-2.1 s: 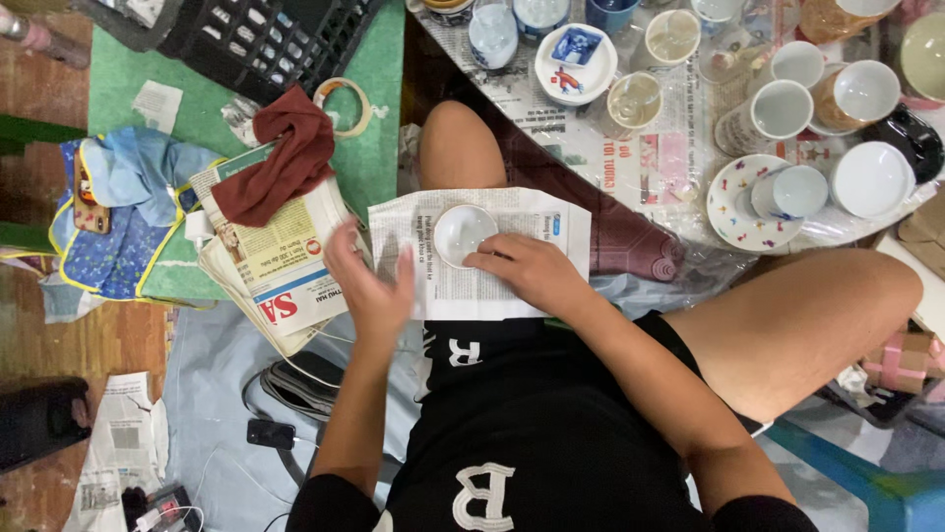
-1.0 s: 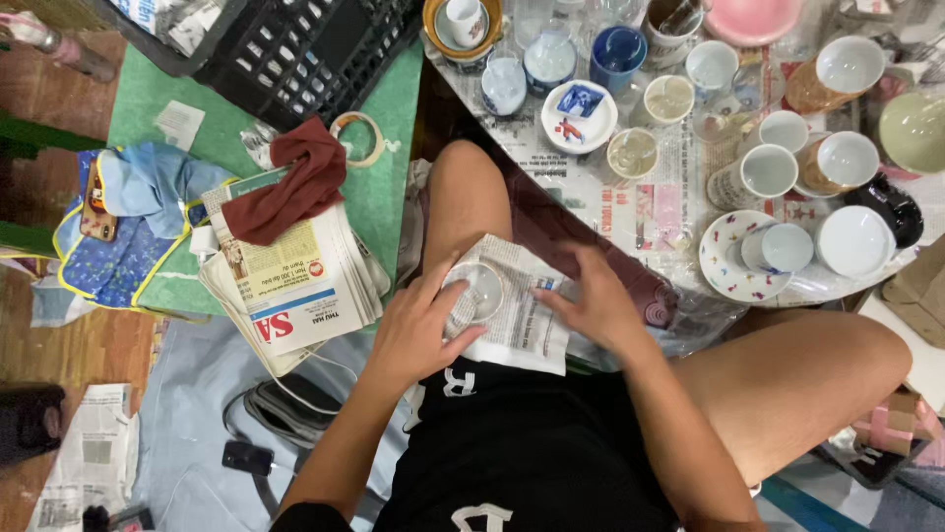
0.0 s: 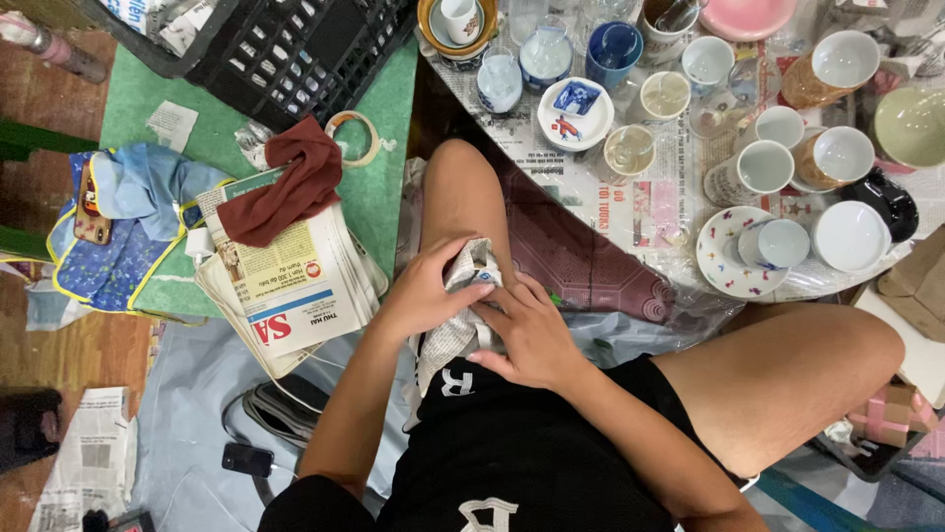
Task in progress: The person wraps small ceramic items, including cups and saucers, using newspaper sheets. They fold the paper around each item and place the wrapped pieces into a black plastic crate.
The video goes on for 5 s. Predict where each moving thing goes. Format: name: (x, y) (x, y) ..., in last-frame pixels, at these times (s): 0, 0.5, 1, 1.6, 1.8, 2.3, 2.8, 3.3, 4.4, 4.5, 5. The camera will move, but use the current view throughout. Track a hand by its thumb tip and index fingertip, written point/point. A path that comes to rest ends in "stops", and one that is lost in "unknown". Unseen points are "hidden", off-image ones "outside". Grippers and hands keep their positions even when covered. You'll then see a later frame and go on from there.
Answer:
small newspaper sheet: (462, 303) (469, 308) (470, 302) (468, 304) (465, 310) (471, 306) (468, 295) (466, 291) (732, 204) (744, 192) (901, 17)
left hand: (486, 289)/(476, 234) (468, 267)/(470, 249) (474, 263)/(476, 245) (469, 269)/(479, 252) (471, 282)/(473, 257) (447, 322)/(461, 316) (464, 305)/(462, 283) (458, 281)/(455, 264) (760, 179)/(773, 117) (771, 163)/(769, 103) (779, 160)/(818, 83)
right hand: (469, 359)/(473, 303) (505, 374)/(470, 318) (508, 325)/(487, 319) (480, 302)/(490, 260) (486, 297)/(484, 246) (499, 292)/(490, 242) (494, 298)/(487, 250) (469, 336)/(481, 266) (720, 243)/(740, 221) (740, 228)/(756, 204) (886, 51)/(920, 33)

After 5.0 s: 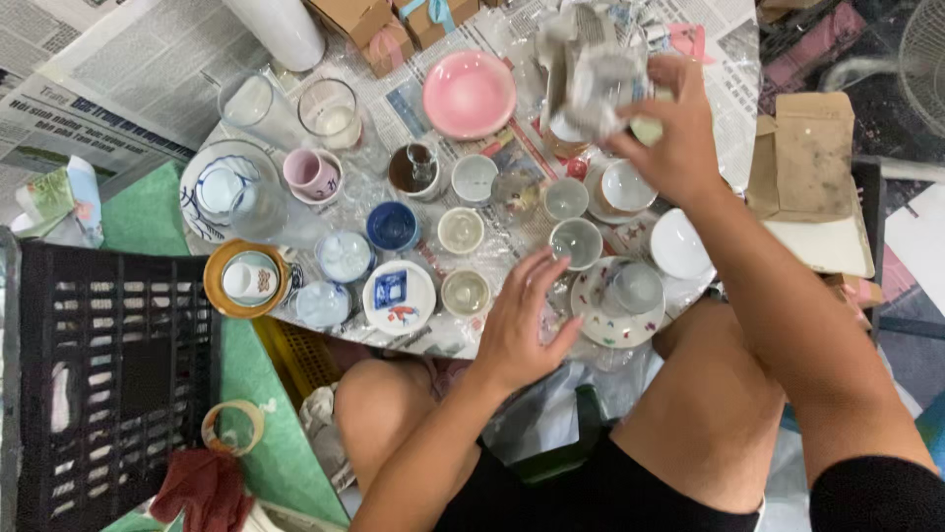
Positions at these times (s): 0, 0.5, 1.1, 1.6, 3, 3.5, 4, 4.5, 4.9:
small newspaper sheet: (605, 89) (589, 21) (605, 43) stops
newspaper sheet with blue headline: hidden hidden hidden hidden outside outside outside (485, 469) (519, 461)
left hand: (580, 318)/(561, 255) (572, 311)/(566, 252) (558, 314)/(544, 255) (424, 443)/(418, 417) outside outside outside (464, 497)/(464, 476) (541, 515)/(505, 485)
right hand: (609, 138)/(623, 120) (591, 48)/(604, 27) (570, 89)/(574, 34) (460, 450)/(425, 382) outside outside outside (523, 465)/(511, 428) (530, 434)/(541, 431)

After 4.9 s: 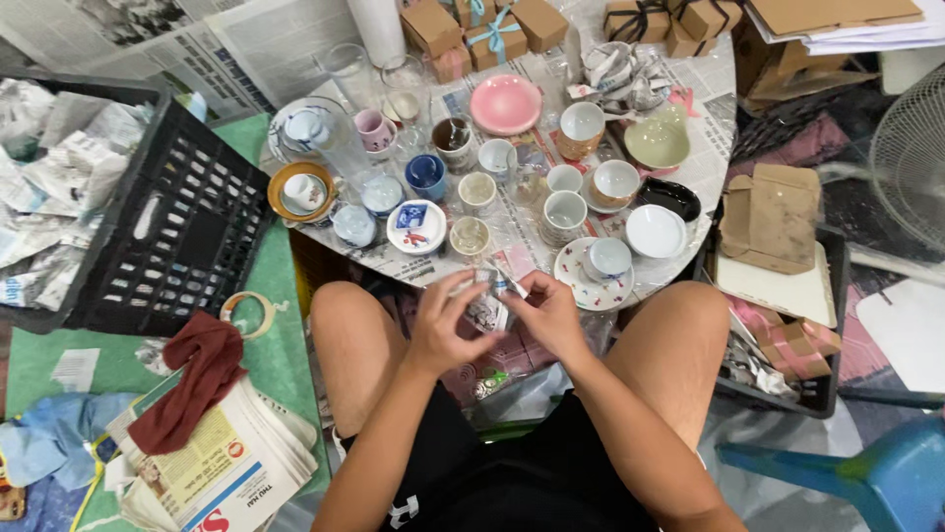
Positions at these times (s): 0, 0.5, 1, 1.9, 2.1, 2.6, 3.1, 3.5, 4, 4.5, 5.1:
newspaper sheet with blue headline: (490, 300) (480, 290) (502, 305) (479, 346) (492, 323) (441, 286) (376, 380) (374, 360) stops
pale blue teacup: (607, 259) (607, 259) (607, 259) (607, 259) (607, 259) (607, 259) (607, 259) (613, 251) (607, 252) (531, 264) (518, 253)
left hand: (500, 324)/(477, 281) (442, 283)/(445, 287) (496, 333)/(495, 292) (475, 309)/(471, 301) (484, 316)/(479, 295) (357, 323)/(356, 323) (376, 386)/(352, 357) (436, 357)/(422, 325) (437, 357)/(429, 335) stops
right hand: (503, 297)/(513, 297) (512, 291)/(535, 300) (521, 285)/(522, 293) (489, 312)/(496, 326) (490, 304)/(496, 320) (537, 285)/(529, 299) (445, 352)/(453, 366) (570, 265)/(578, 261) (573, 278)/(581, 269) (514, 302)/(514, 290) (547, 276)/(556, 254)

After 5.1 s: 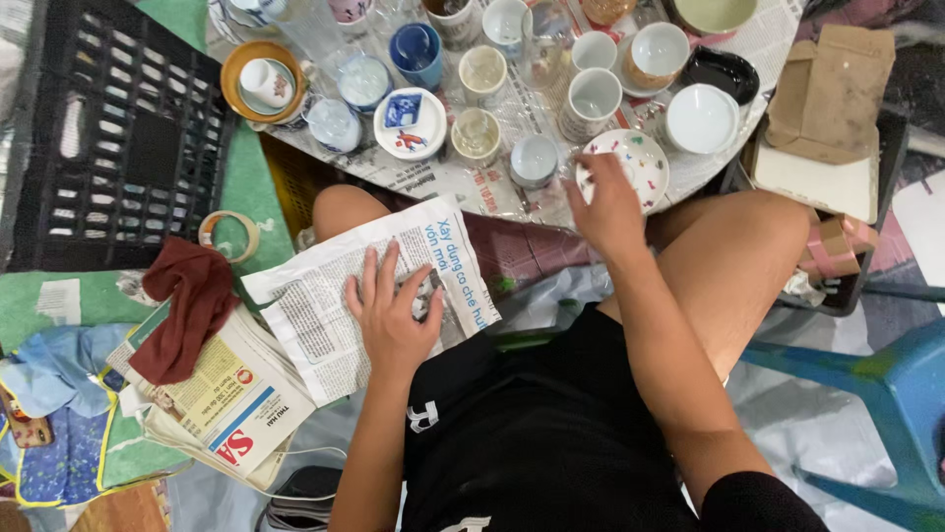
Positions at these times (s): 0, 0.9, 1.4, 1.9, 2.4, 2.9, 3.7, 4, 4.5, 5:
newspaper sheet with blue headline: (372, 297) (370, 296) (337, 324) (355, 290) (359, 311) (355, 320) (397, 306) (409, 302) (372, 316) (369, 321)
white saucer with colorful pattern: (625, 171) (607, 169) (318, 293) (318, 374) (340, 327) (348, 330) (339, 336) (340, 337) (344, 350) (348, 364)
left hand: (438, 291)/(429, 271) (457, 300)/(430, 268) (440, 307)/(429, 291) (464, 350)/(450, 310) (399, 380)/(391, 366) (291, 332)/(290, 324) (365, 339)/(341, 323) (372, 341)/(352, 303) (364, 344)/(358, 312) (359, 273)/(352, 238)
right hand: (562, 189)/(573, 161) (610, 206)/(598, 174) (430, 311)/(386, 297) (413, 380)/(367, 386) (426, 351)/(382, 346) (436, 347)/(392, 347) (427, 284)/(435, 243) (443, 257)/(433, 246) (392, 357)/(374, 300) (392, 364)/(373, 302)

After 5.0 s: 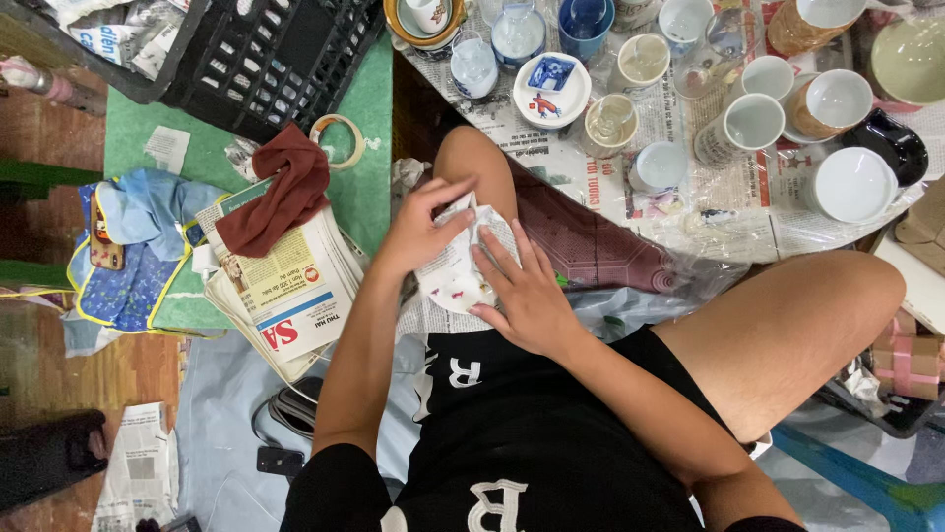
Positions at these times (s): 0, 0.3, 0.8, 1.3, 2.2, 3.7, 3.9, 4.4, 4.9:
newspaper sheet with blue headline: (464, 263) (468, 269) (486, 272) (479, 275) (463, 279) (475, 259) (469, 273) (464, 270) (473, 272)
left hand: (469, 216)/(475, 181) (469, 233)/(483, 213) (481, 223)/(478, 212) (482, 225)/(478, 211) (433, 271)/(416, 240) (468, 301)/(462, 296) (468, 328)/(462, 311) (465, 309)/(458, 312) (459, 325)/(466, 305)
right hand: (471, 310)/(475, 247) (471, 311)/(475, 250) (532, 284)/(498, 253) (527, 300)/(508, 280) (500, 295)/(458, 252) (482, 309)/(465, 250) (479, 341)/(466, 253) (478, 328)/(459, 260) (502, 338)/(463, 257)

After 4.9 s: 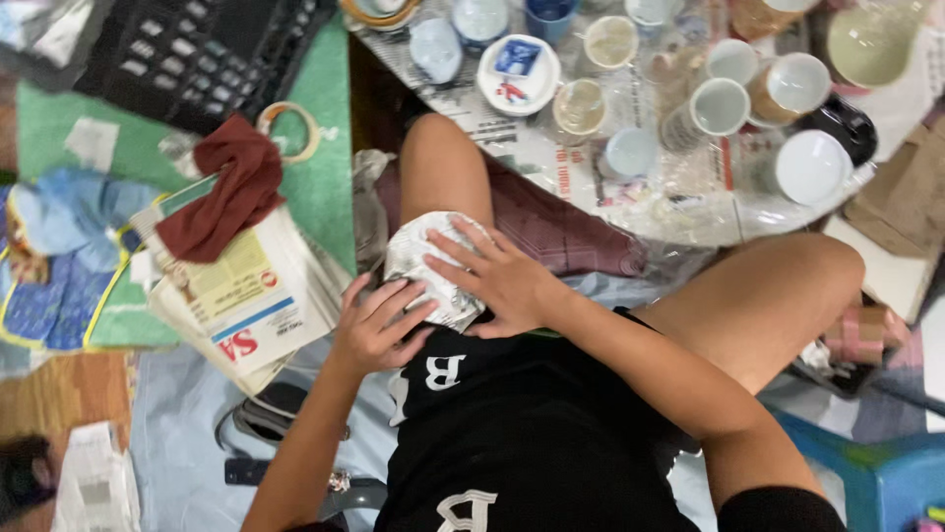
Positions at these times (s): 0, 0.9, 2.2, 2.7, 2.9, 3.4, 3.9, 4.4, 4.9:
newspaper sheet with blue headline: (436, 269) (521, 194) (707, 111) (865, 63) outside outside outside outside outside
left hand: (426, 325)/(431, 304) (455, 220)/(448, 221) (638, 68)/(649, 82) outside (841, 40)/outside (781, 166)/(809, 129) (765, 183)/(787, 130) (660, 171)/(667, 106) (430, 164)/(439, 117)
right hand: (471, 335)/(424, 255) (520, 223)/(541, 139) (719, 153)/(730, 139) (885, 119)/(875, 111) outside outside outside (737, 54)/outside (505, 186)/(499, 106)

